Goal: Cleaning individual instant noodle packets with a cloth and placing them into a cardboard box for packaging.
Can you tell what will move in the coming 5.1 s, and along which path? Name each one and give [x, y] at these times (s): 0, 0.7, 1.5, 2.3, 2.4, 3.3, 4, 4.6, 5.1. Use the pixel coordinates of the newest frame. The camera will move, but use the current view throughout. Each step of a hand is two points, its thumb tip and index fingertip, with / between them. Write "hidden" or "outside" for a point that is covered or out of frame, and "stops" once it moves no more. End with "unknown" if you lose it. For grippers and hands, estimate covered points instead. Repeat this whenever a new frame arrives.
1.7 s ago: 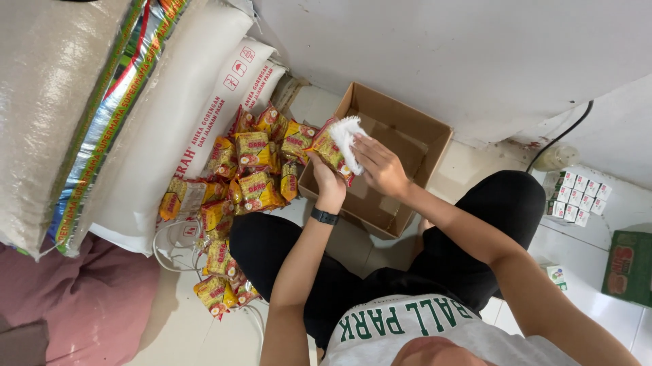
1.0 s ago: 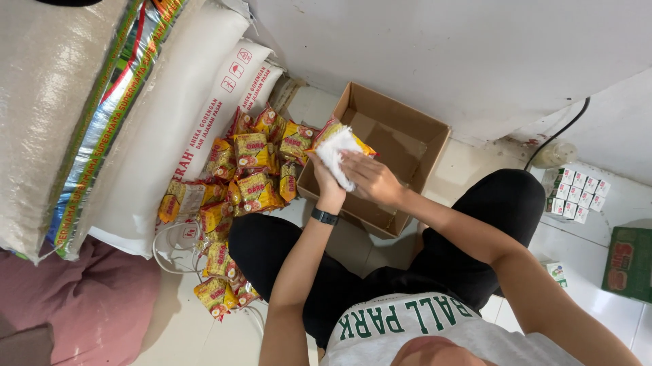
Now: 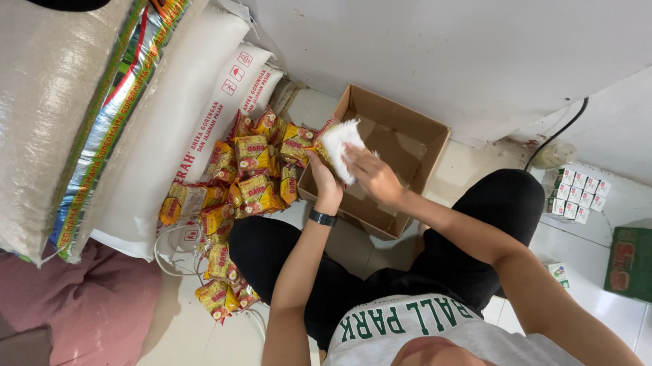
yellow instant noodle packet: [329, 147] [351, 155] [345, 170] [340, 164] [344, 159] [345, 168] [340, 162] [334, 157] [340, 162]
left hand: [309, 145]/[313, 141] [326, 148]/[329, 142] [328, 150]/[335, 147] [319, 151]/[322, 149] [320, 150]/[326, 145] [327, 153]/[331, 150] [319, 143]/[322, 145] [313, 145]/[314, 146] [320, 148]/[322, 147]
right hand: [352, 167]/[342, 162] [350, 175]/[339, 166] [359, 163]/[347, 152] [361, 161]/[348, 153] [356, 172]/[342, 166] [365, 155]/[351, 147] [367, 159]/[353, 146] [362, 159]/[349, 145] [361, 157]/[349, 144]

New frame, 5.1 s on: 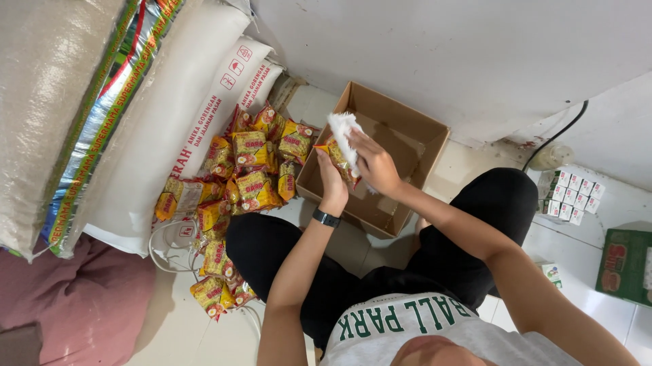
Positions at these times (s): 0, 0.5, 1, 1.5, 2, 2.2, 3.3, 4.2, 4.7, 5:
yellow instant noodle packet: [338, 160] [326, 147] [335, 145] [316, 147] [333, 146] [339, 147] [348, 150] [313, 144] [345, 148] [353, 161]
fluffy white cloth: [344, 137] [351, 152] [361, 155] [345, 168] [347, 176] [352, 176] [357, 176] [392, 170] [358, 167] [372, 163]
left hand: [319, 145]/[321, 144] [294, 140]/[315, 138] [314, 127]/[316, 134] [289, 136]/[308, 139] [314, 132]/[323, 133] [324, 134]/[338, 136] [334, 143]/[343, 145] [286, 133]/[298, 133] [330, 134]/[339, 136] [337, 134]/[338, 136]
right hand: [360, 154]/[348, 142] [354, 146]/[349, 139] [364, 140]/[359, 138] [354, 164]/[354, 163] [347, 178]/[344, 174] [352, 169]/[349, 170] [359, 169]/[350, 166] [388, 156]/[381, 151] [360, 172]/[351, 168] [374, 151]/[370, 141]

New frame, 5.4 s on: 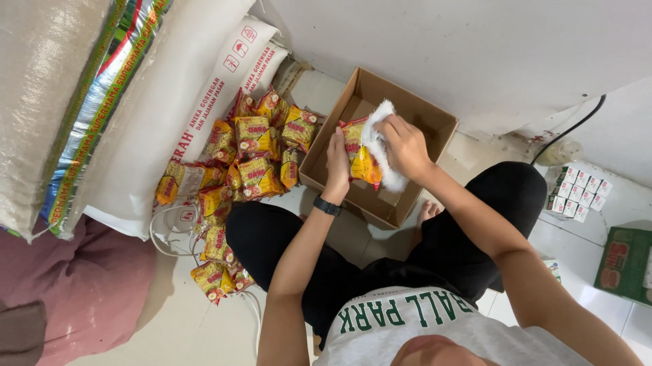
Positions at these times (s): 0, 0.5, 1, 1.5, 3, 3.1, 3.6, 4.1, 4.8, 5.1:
fluffy white cloth: [379, 145] [379, 148] [372, 153] [373, 155] [380, 148] [375, 158] [367, 165] [359, 163] [381, 156] [371, 172]
left hand: [344, 119]/[342, 125] [349, 118]/[344, 126] [351, 127]/[354, 127] [352, 125]/[350, 129] [355, 126]/[359, 126] [352, 127]/[355, 128] [353, 130]/[362, 132] [348, 131]/[361, 133] [357, 132]/[361, 133] [350, 124]/[358, 127]
right hand: [385, 131]/[377, 129] [382, 134]/[372, 130] [373, 149]/[370, 149] [376, 151]/[372, 145] [393, 150]/[380, 143] [381, 161]/[367, 158] [365, 174]/[362, 172] [358, 183]/[357, 172] [374, 142]/[384, 149] [360, 168]/[373, 173]

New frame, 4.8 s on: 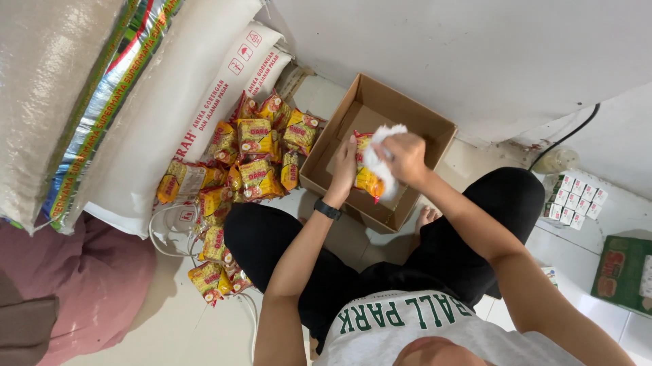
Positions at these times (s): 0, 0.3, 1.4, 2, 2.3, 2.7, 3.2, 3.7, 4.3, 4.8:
yellow instant noodle packet: [368, 165] [362, 149] [362, 154] [366, 152] [362, 150] [367, 158] stops
fluffy white cloth: [382, 159] [372, 174] [375, 167] [368, 180] [376, 169] [384, 164] [385, 158] [387, 146] [377, 158] [370, 169]
left hand: [359, 134]/[363, 136] [353, 126]/[360, 130] [351, 126]/[352, 131] [346, 130]/[353, 134] [349, 127]/[351, 131] [358, 129]/[364, 132] stops
right hand: [375, 145]/[385, 151] [362, 170]/[374, 175] [364, 159]/[379, 164] [352, 190]/[365, 189] [364, 167]/[377, 171] [374, 154]/[388, 161] [376, 144]/[389, 154] [383, 137]/[395, 149] [372, 150]/[385, 162] [361, 169]/[374, 176]

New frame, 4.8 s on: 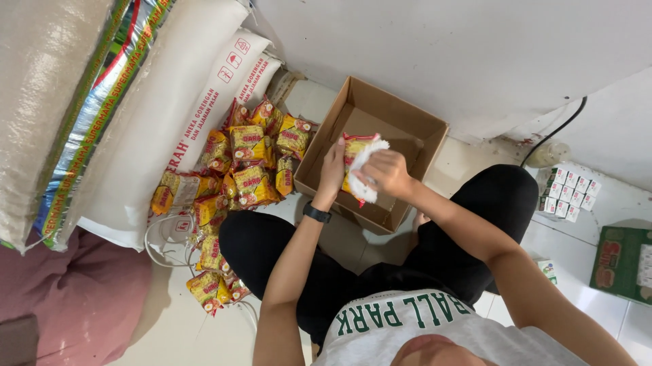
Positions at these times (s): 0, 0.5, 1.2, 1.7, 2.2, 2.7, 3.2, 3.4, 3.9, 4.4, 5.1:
fluffy white cloth: [364, 171] [361, 177] [363, 164] [363, 171] [365, 175] [373, 166] [380, 162] [368, 178] [368, 174] [376, 167] [365, 182]
right hand: [355, 171]/[368, 177] [349, 178]/[362, 182] [349, 174]/[359, 170] [349, 177]/[362, 176] [354, 170]/[370, 181] [364, 149]/[377, 161] [373, 143]/[382, 158] [355, 177]/[368, 185] [361, 164]/[375, 176] [368, 154]/[381, 165] [354, 182]/[367, 189]

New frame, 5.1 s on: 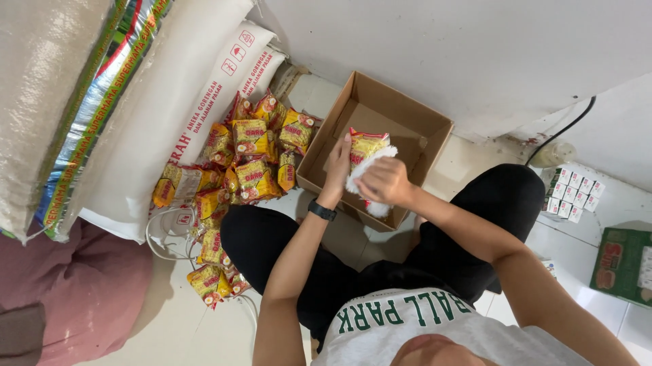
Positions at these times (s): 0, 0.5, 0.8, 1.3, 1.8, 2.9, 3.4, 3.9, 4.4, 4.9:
fluffy white cloth: [369, 179] [369, 178] [386, 162] [379, 160] [380, 165] [385, 165] [376, 174] [390, 166] [384, 167] [372, 174]
right hand: [358, 179]/[370, 187] [359, 180]/[372, 189] [378, 146]/[390, 157] [373, 148]/[385, 160] [369, 161]/[383, 171] [376, 154]/[390, 166] [369, 172]/[380, 182] [387, 142]/[398, 156] [379, 160]/[389, 171] [362, 180]/[373, 187]

